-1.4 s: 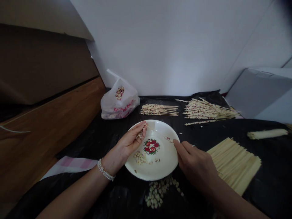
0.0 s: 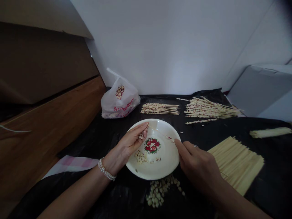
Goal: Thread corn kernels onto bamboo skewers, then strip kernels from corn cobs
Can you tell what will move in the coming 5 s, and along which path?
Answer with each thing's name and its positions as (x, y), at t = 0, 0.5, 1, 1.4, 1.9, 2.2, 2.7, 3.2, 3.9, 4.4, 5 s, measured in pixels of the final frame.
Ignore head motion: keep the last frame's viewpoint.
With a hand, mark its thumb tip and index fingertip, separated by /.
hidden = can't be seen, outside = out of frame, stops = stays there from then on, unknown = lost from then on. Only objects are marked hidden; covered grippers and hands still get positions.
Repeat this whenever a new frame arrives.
handful of corn kernels: (141, 136) (149, 143) (151, 145) (146, 138) (144, 136) (143, 134) (141, 137) (141, 136) (141, 136) (142, 137) (150, 144)
left hand: (147, 127)/(147, 123) (155, 133)/(154, 129) (156, 132)/(158, 131) (149, 135)/(151, 127) (146, 132)/(149, 123) (146, 129)/(150, 124) (146, 128)/(146, 123) (146, 128)/(146, 122) (144, 127)/(145, 122) (146, 127)/(147, 123) (156, 135)/(156, 131)

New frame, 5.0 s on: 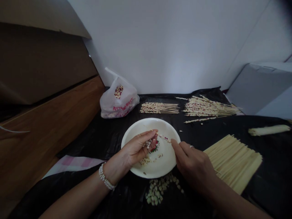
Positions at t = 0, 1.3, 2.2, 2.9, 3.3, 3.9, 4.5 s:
handful of corn kernels: (149, 144) (143, 136) (140, 137) (139, 136) (139, 136) (141, 136) (143, 139)
left hand: (155, 134)/(155, 130) (145, 130)/(147, 124) (145, 127)/(144, 122) (143, 126)/(143, 122) (144, 127)/(143, 121) (145, 127)/(145, 122) (148, 128)/(148, 125)

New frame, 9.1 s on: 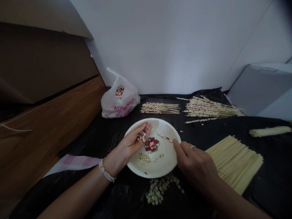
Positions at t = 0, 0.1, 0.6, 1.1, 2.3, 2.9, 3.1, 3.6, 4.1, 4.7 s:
handful of corn kernels: (142, 137) (142, 137) (141, 137) (141, 137) (142, 138) (142, 137) (143, 138) (150, 145) (140, 134) (145, 136)
left hand: (145, 126)/(146, 122) (145, 126)/(147, 122) (144, 127)/(145, 121) (144, 127)/(146, 122) (145, 127)/(145, 122) (146, 126)/(146, 122) (147, 127)/(148, 123) (156, 134)/(157, 131) (142, 127)/(146, 123) (147, 131)/(150, 125)

